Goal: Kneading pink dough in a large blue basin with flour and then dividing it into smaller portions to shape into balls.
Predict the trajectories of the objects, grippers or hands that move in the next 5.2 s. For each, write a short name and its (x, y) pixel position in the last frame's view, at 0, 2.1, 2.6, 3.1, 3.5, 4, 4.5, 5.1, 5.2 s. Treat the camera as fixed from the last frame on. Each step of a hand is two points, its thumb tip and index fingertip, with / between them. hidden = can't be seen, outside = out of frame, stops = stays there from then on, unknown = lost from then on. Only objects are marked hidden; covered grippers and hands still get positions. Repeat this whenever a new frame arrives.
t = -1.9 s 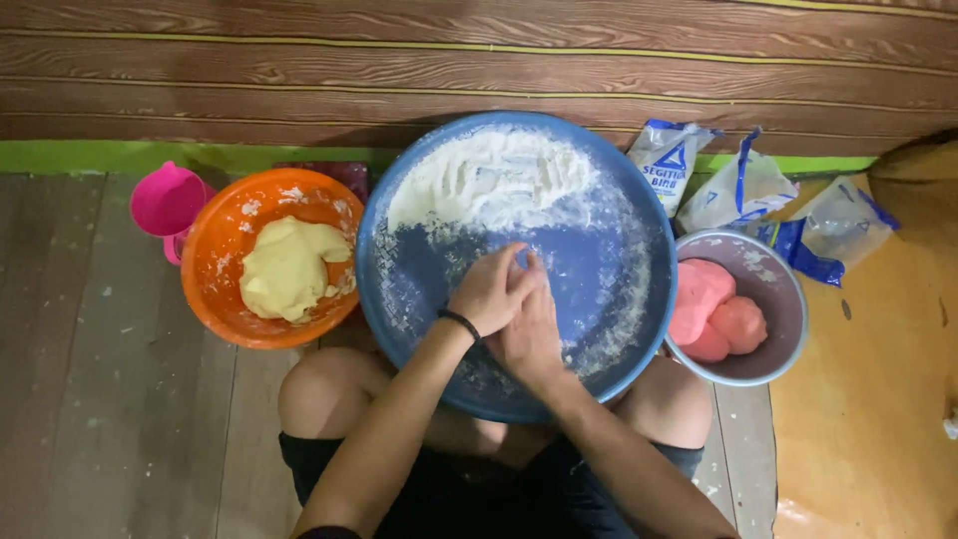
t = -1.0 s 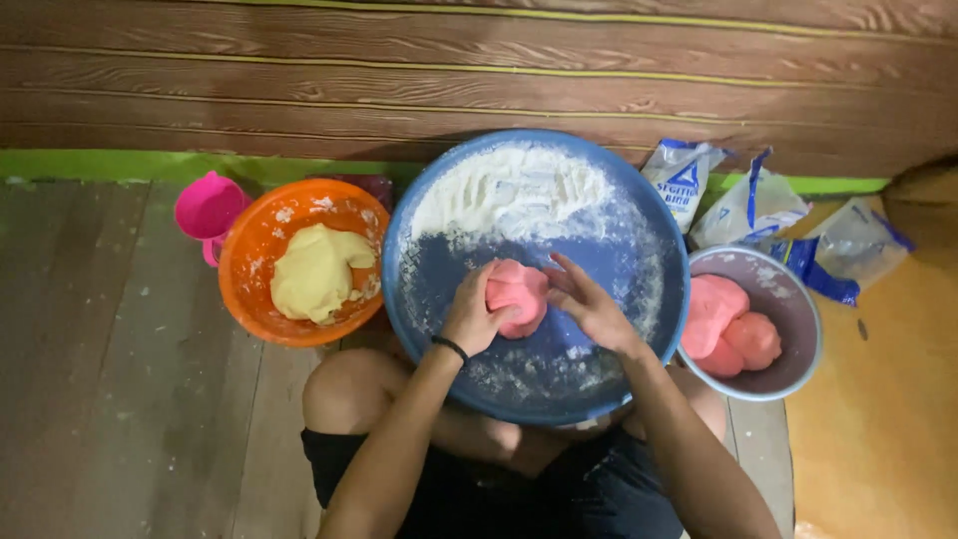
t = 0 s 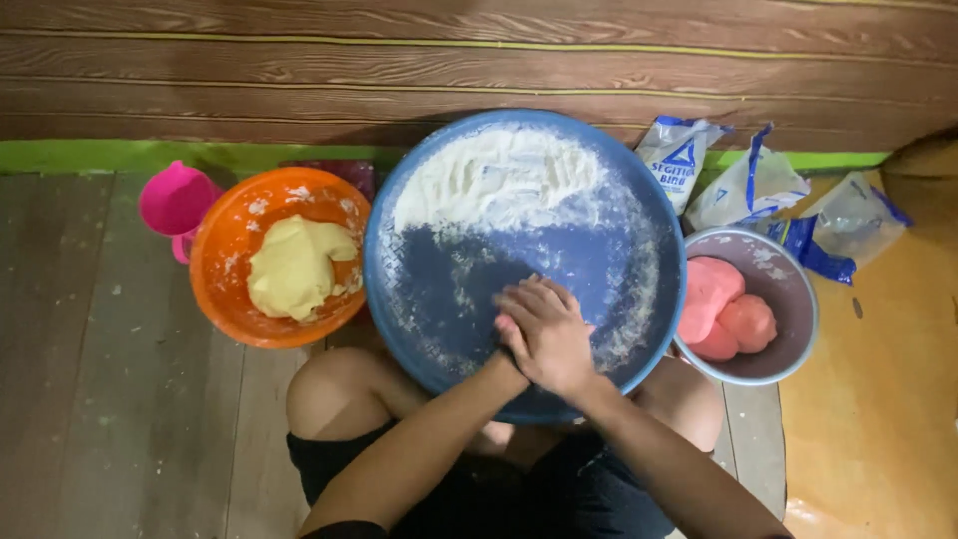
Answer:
pink dough lump: hidden (556, 303) (548, 291) (538, 341) (539, 331) (544, 292) (497, 303) (524, 284) (519, 283)
left hand: (514, 310)/(517, 308) (588, 251)/(565, 215) (545, 296)/(543, 268) (535, 335)/(533, 319) (541, 277)/(544, 261) (550, 302)/(534, 277) (529, 374)/(508, 318) (525, 384)/(510, 328) (527, 381)/(510, 327)
right hand: (509, 309)/(522, 298) (563, 190)/(551, 202) (556, 274)/(559, 268) (536, 326)/(544, 331) (545, 266)/(546, 276) (561, 242)/(560, 253) (501, 287)/(514, 279) (467, 216)/(481, 229) (465, 216)/(478, 230)

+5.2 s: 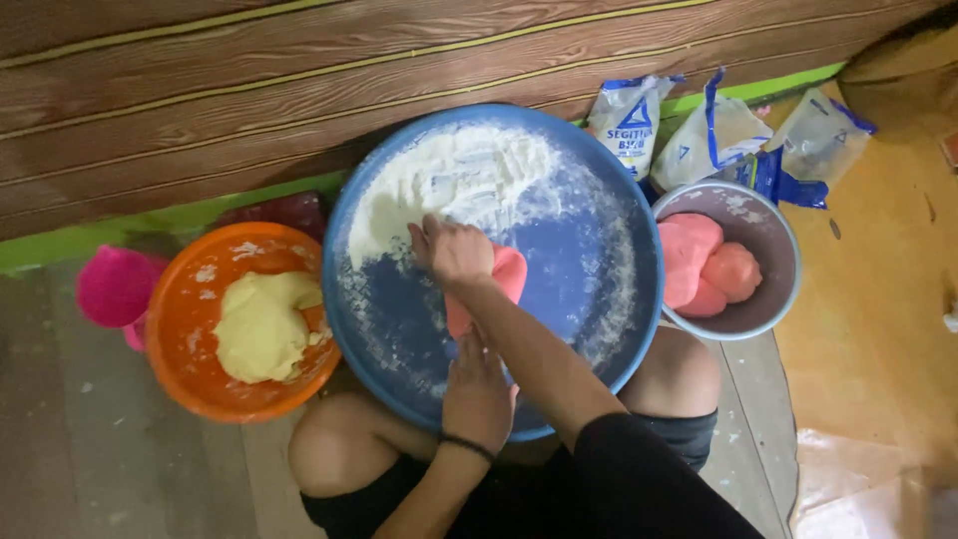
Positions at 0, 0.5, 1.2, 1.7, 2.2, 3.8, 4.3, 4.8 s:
pink dough lump: (488, 289) (526, 317) (512, 280) (487, 301) (535, 294) (523, 288) (530, 274) (540, 282)
orange bowl with yellow dough: (249, 322) (249, 322) (249, 322) (249, 322) (249, 322) outside hidden hidden
left hand: (512, 387)/(485, 336) (523, 397)/(501, 346) (504, 370)/(489, 321) (525, 319)/(469, 271) (482, 308)/(479, 281) outside unknown
right hand: (419, 228)/(436, 240) (459, 332)/(474, 315) (444, 234)/(460, 246) (476, 299)/(499, 291) (485, 269)/(491, 277) (467, 293)/(465, 258) (475, 299)/(477, 254) (480, 291)/(484, 268)

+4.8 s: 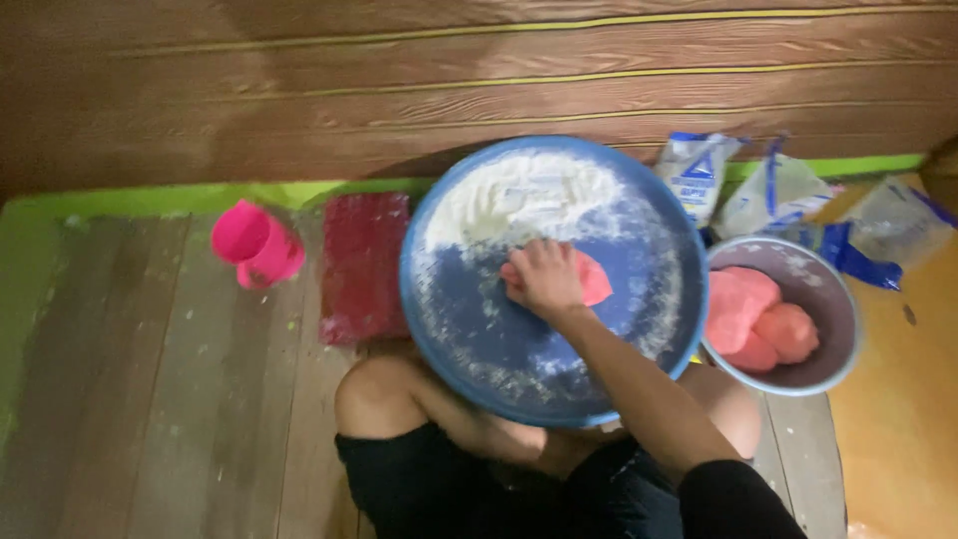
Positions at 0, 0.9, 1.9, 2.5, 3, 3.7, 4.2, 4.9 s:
pink dough lump: (566, 279) (534, 258) (553, 287) (565, 264) (532, 300) (519, 292) (524, 284) (548, 328)
left hand: (263, 537)/outside outside (554, 254)/(551, 268) (563, 265)/(539, 237) (529, 322)/(522, 268) (517, 234)/(506, 233) (527, 277)/(501, 258) (536, 312)/(516, 277)
right hand: (511, 280)/(518, 259) (495, 259)/(497, 232) (554, 255)/(556, 263) (567, 194)/(563, 222) (531, 281)/(550, 288) (512, 228)/(519, 250) (560, 232)/(548, 234) (557, 351)/(559, 305)

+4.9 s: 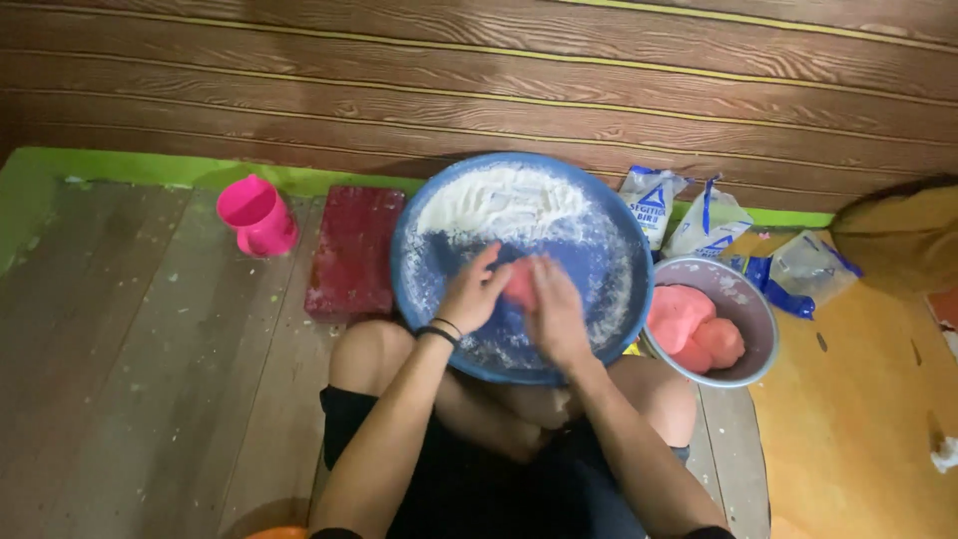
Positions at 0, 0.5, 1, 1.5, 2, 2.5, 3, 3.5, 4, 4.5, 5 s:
pink dough lump: (521, 284) (487, 275) (504, 283) (511, 295) (511, 292) (502, 296) (505, 285) (508, 274) (505, 287) (535, 307) (533, 288)
left hand: (512, 265)/(497, 243) (483, 282)/(486, 257) (519, 259)/(520, 267) (508, 288)/(508, 266) (503, 284)/(490, 268) (493, 299)/(487, 282) (466, 294)/(466, 285) (484, 305)/(472, 292) (493, 285)/(479, 281) (557, 269)/(553, 264) (573, 249)/(557, 237)
right hand: (527, 308)/(532, 264) (481, 262)/(487, 242) (504, 214)/(507, 232) (511, 256)/(505, 258) (558, 248)/(542, 260) (463, 254)/(464, 250) (460, 244)/(470, 221) (491, 208)/(494, 204) (520, 260)/(522, 261) (560, 290)/(558, 275) (549, 291)/(558, 272)

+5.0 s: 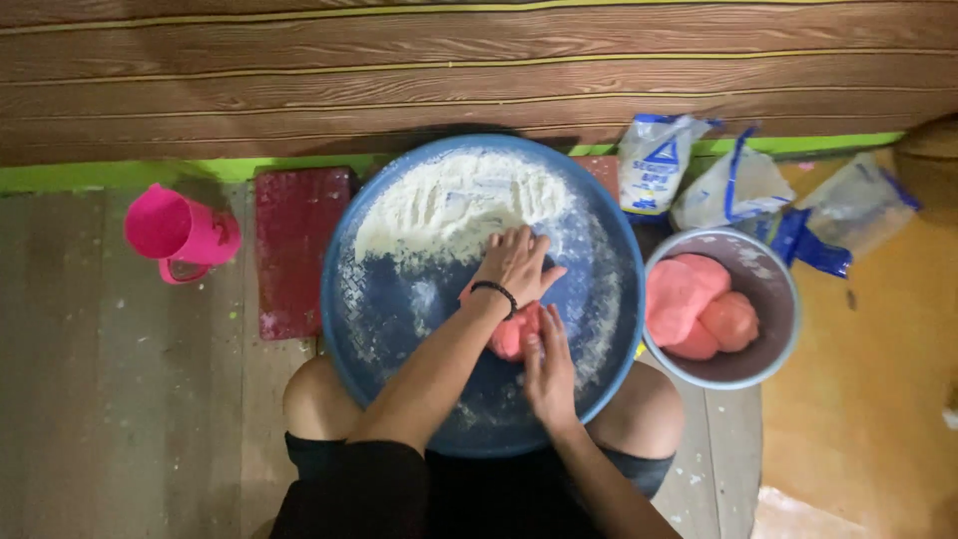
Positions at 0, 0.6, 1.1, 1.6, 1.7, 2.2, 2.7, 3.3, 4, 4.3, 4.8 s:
pink dough lump: (512, 325) (437, 286) (435, 282) (455, 302) (457, 320) (453, 332) (480, 313) (528, 306) (496, 293) (497, 296) (300, 345)
gray plastic bucket: (717, 307) (717, 307) (717, 307) (717, 307) (717, 307) (717, 307) (717, 307) (717, 307) (715, 283) (794, 411) (504, 433)
left hand: (560, 265)/(540, 246) (441, 326)/(430, 286) (447, 331)/(431, 287) (464, 321)/(452, 289) (464, 337)/(455, 309) (463, 365)/(449, 326) (498, 336)/(467, 290) (549, 258)/(532, 271) (500, 333)/(506, 259) (483, 316)/(503, 266) (325, 344)/(275, 289)
right hand: (529, 338)/(540, 307) (440, 282)/(445, 267) (416, 220)/(432, 234) (458, 334)/(457, 292) (462, 357)/(464, 313) (462, 305)/(465, 301) (495, 245)/(499, 236) (589, 349)/(577, 340) (773, 325)/(782, 320) (888, 426)/(921, 376) (628, 399)/(666, 353)

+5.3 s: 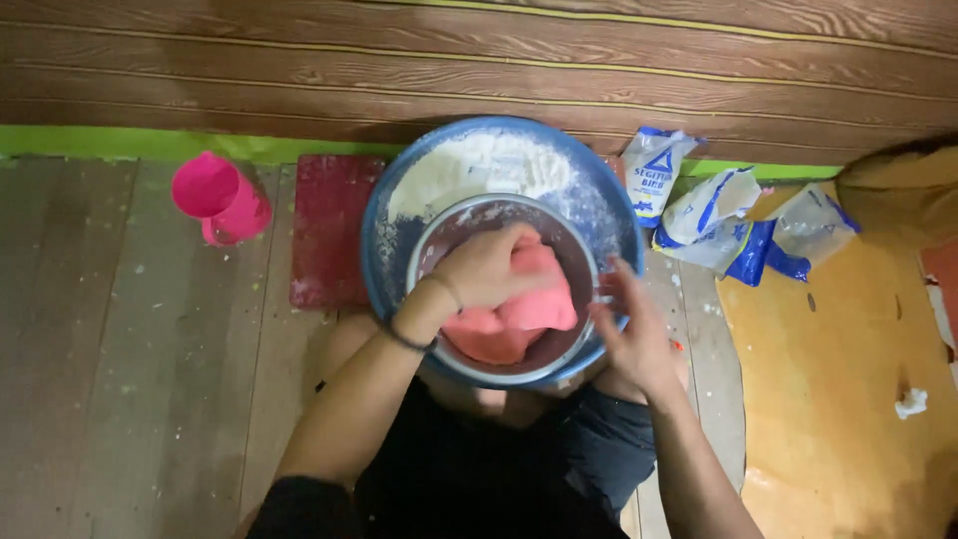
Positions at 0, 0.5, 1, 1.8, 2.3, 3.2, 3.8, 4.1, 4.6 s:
pink dough lump: (534, 287) (513, 271) (458, 277) (444, 273) (450, 274) (462, 275) (473, 264) (478, 264) (499, 252)
pink dough piece: hidden hidden hidden (532, 285) (545, 291) (535, 273) (545, 273) (559, 284) (728, 234)
left hand: (555, 275)/(531, 237) (528, 285)/(494, 235) (463, 294)/(424, 258) (451, 273)/(416, 252) (458, 278)/(428, 254) (459, 280)/(437, 249) (474, 256)/(446, 236) (479, 250)/(452, 231) (513, 272)/(513, 230)
right hand: (584, 308)/(597, 266) (549, 301)/(532, 268) (502, 245)/(514, 235) (481, 265)/(501, 250) (489, 286)/(501, 260) (539, 301)/(539, 256) (552, 287)/(551, 256) (558, 303)/(563, 266) (720, 257)/(765, 204)

